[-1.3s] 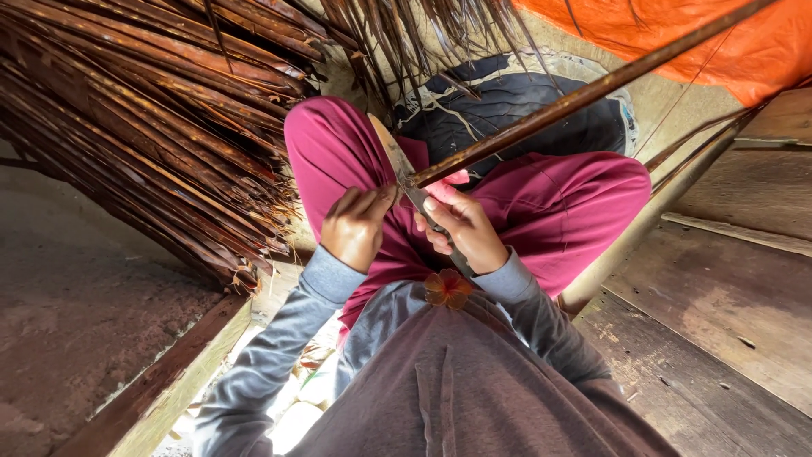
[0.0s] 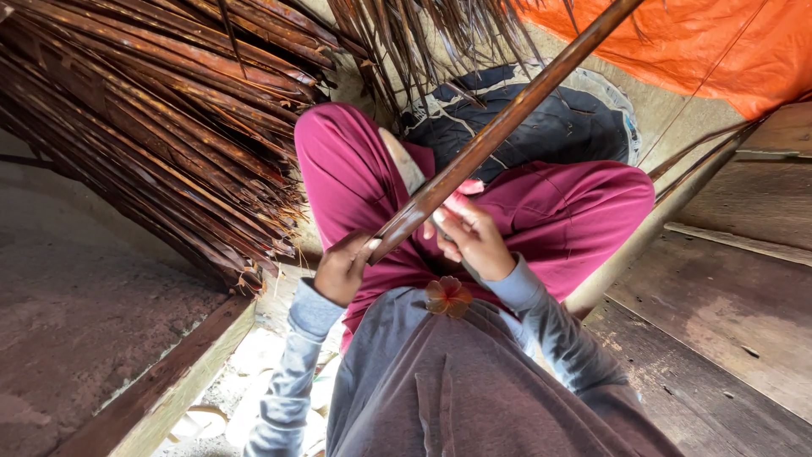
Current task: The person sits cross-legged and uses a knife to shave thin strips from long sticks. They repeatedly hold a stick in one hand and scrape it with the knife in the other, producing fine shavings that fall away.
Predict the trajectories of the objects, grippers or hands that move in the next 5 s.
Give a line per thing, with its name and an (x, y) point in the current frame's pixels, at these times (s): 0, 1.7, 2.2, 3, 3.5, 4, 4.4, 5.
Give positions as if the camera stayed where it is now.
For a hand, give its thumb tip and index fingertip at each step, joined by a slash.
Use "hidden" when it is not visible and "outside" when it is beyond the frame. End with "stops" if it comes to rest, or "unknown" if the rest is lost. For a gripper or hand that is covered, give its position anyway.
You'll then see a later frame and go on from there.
knife: (416, 184) (733, 81) (669, 97) (558, 125) (431, 188) (414, 221) (426, 214) (419, 209)
long palm-leaf stick: (507, 121) (455, 169) (317, 171) (299, 57) (510, 121) (509, 147) (522, 182) (522, 168)
left hand: (377, 245)/(381, 244) (252, 351)/(262, 341) (257, 310)/(263, 307) (310, 127)/(314, 117) (397, 253)/(397, 236) (396, 252)/(401, 250) (408, 232)/(415, 227) (390, 224)/(404, 214)
right hand: (436, 219)/(435, 185) (721, 0)/(713, 10) unknown

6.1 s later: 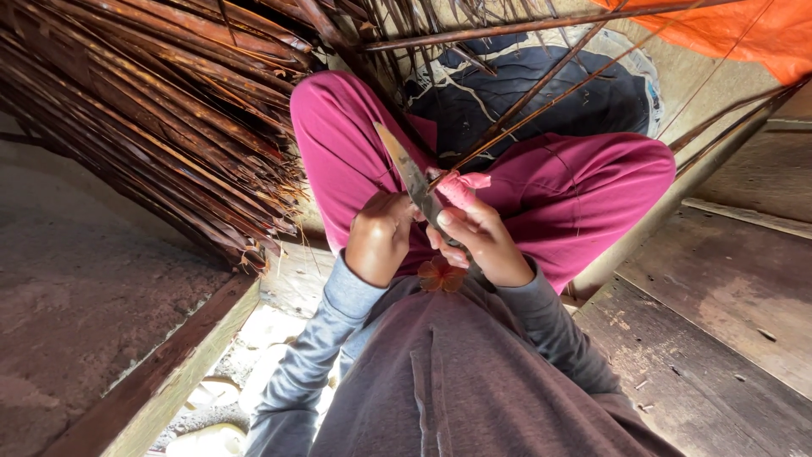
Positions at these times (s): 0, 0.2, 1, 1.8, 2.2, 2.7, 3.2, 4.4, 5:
knife: (416, 185) (484, 148) (537, 119) (434, 178) (413, 215) (503, 140) (412, 204) (718, 155) (451, 156)
long palm-leaf stick: (552, 102) (521, 119) (511, 128) (511, 121) (529, 120) (519, 132) (492, 136) (508, 124) (567, 94)
left hand: (414, 203)/(419, 209) (403, 210)/(410, 206) (344, 234)/(340, 214) (405, 225)/(418, 220) (402, 234)/(413, 242) (378, 249)/(395, 252) (378, 254)/(393, 250) (288, 311)/(298, 315) (443, 186)/(460, 173)
right hand: (440, 218)/(437, 174) (488, 182)/(486, 147) (539, 149)/(540, 113) (462, 220)/(456, 179) (448, 243)/(437, 197) (515, 185)/(509, 143) (447, 229)/(431, 189) (798, 13)/(758, 52) (471, 194)/(464, 157)

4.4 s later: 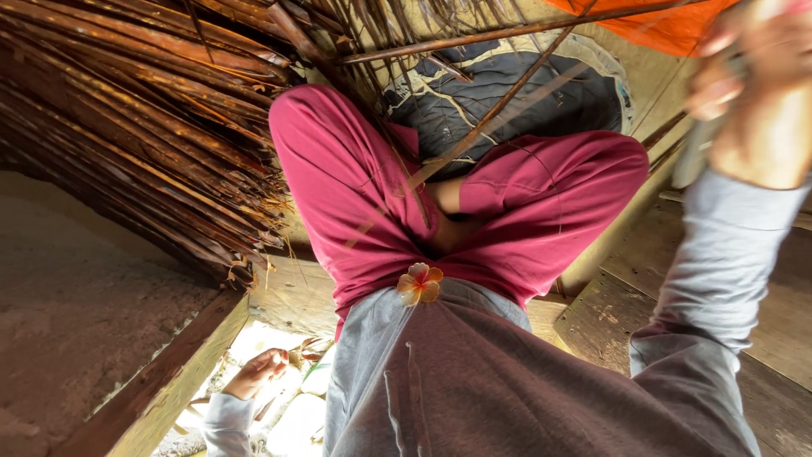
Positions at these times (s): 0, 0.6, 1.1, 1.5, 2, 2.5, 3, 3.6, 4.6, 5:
knife: (695, 146) (442, 159) (568, 90) (555, 105) (461, 156) (425, 196) (475, 147) (480, 161) (468, 160) (495, 137)
long palm-leaf stick: (495, 127) (549, 95) (518, 138) (518, 125) (515, 118) (537, 114) (516, 123) (530, 139) (504, 140) (521, 138)
left hand: (286, 323)/(296, 326) (435, 189)/(451, 176) (408, 240)/(398, 188) (433, 223)/(443, 218) (420, 227)/(424, 215) (400, 220)/(404, 208) (396, 228)/(405, 212) (380, 251)/(393, 237) (379, 262)/(393, 258) (375, 257)/(382, 248)
right hand: (758, 11)/(725, 48) (463, 195)/(454, 159) (569, 101)/(562, 54) (557, 119)/(546, 82) (488, 197)/(478, 157) (459, 227)/(450, 180) (498, 196)/(491, 148) (504, 205)/(494, 158) (494, 201)/(493, 154) (509, 199)/(506, 161)

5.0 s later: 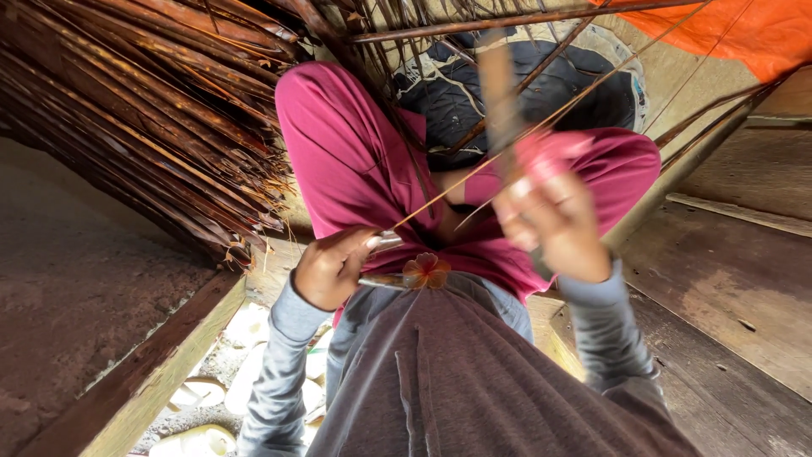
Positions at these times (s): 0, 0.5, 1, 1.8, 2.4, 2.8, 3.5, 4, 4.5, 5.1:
knife: (506, 127) (498, 139) (524, 118) (471, 143) (455, 157) (529, 110) (501, 126) (625, 101) (692, 184) (436, 170)
long palm-leaf stick: (533, 129) (532, 132) (538, 125) (501, 138) (491, 140) (502, 140) (498, 149) (465, 158) (257, 142) (465, 150)
left hand: (376, 244)/(382, 236) (373, 243)/(383, 232) (357, 243)/(364, 225) (401, 227)/(415, 240) (382, 233)/(395, 246) (354, 253)/(370, 259) (365, 238)/(380, 224) (293, 259)/(297, 246) (251, 244)/(261, 238) (349, 240)/(362, 232)
right hand: (516, 192)/(516, 153) (513, 189)/(513, 142) (533, 170)/(539, 121) (499, 191)/(498, 146) (485, 203)/(478, 155) (543, 162)/(543, 109) (519, 181)/(516, 133) (625, 125)/(619, 113) (735, 80)/(711, 122) (458, 207)/(446, 173)

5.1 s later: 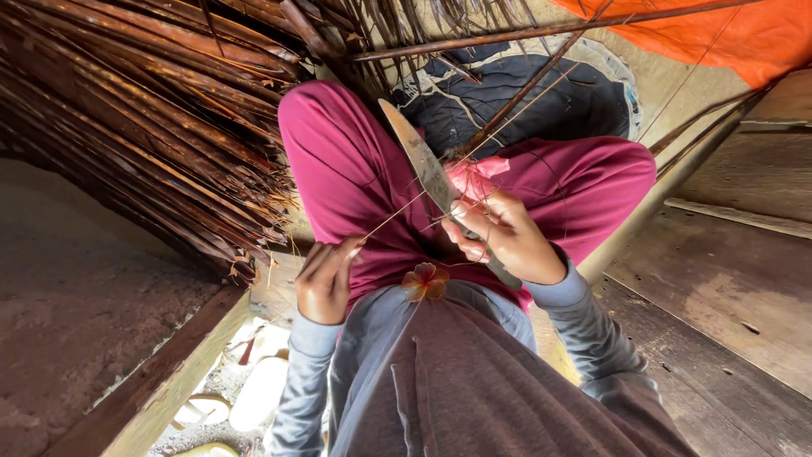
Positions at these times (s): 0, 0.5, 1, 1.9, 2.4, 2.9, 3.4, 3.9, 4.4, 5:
knife: (435, 180) (501, 130) (536, 112) (477, 166) (542, 120) (630, 105) (417, 212) (408, 188) (435, 146) (412, 205)
long palm-leaf stick: (463, 160) (460, 163) (341, 150) (469, 182) (464, 185) (325, 185) (354, 209) (333, 248) (307, 252) (522, 128)
left hand: (352, 250)/(364, 241) (310, 284)/(317, 277) (287, 279)/(293, 264) (345, 271)/(358, 267) (312, 290)/(325, 287) (275, 259)/(286, 260) (66, 153)/(124, 148) outside/(81, 447) (390, 331)/(387, 331) (471, 169)/(481, 172)
right hand: (458, 215)/(445, 183) (516, 177)/(509, 138) (537, 161)/(514, 167) (495, 197)/(480, 157) (553, 159)/(553, 111) (624, 118)/(650, 82) (441, 244)/(402, 204) (438, 225)/(414, 183) (453, 173)/(449, 139) (443, 224)/(434, 234)

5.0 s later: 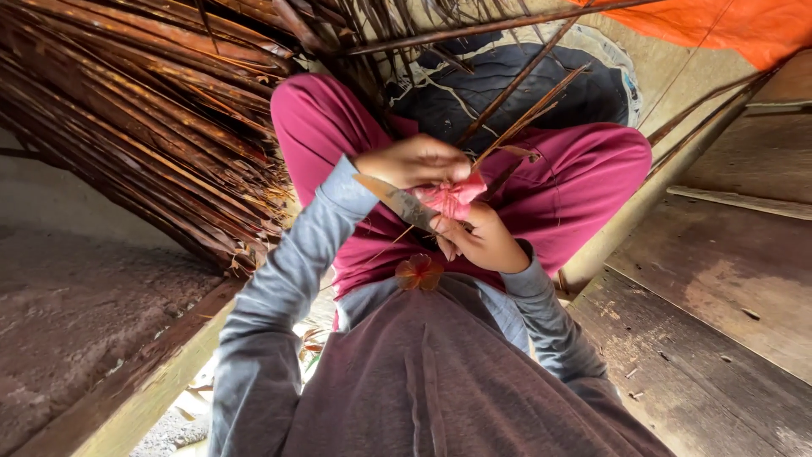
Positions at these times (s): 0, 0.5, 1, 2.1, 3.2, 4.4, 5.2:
knife: (406, 206) (517, 142) (413, 177) (452, 148) (508, 103) (504, 99) (503, 90)
long palm-leaf stick: (514, 127) (469, 83) (484, 109) (385, 138) (399, 184) (384, 190) (355, 195)
left hand: (463, 169)/(475, 172) (418, 141)/(432, 143) (410, 183)/(423, 193) (366, 199)/(386, 214) (362, 245)/(370, 265) (349, 250)/(358, 260) (321, 248)/(331, 246)
right hand: (437, 224)/(429, 234) (519, 174)/(527, 123) (438, 195)/(423, 153) (457, 179)/(451, 139) (505, 120)/(500, 115) (505, 110)/(493, 83) (500, 122)/(501, 106)

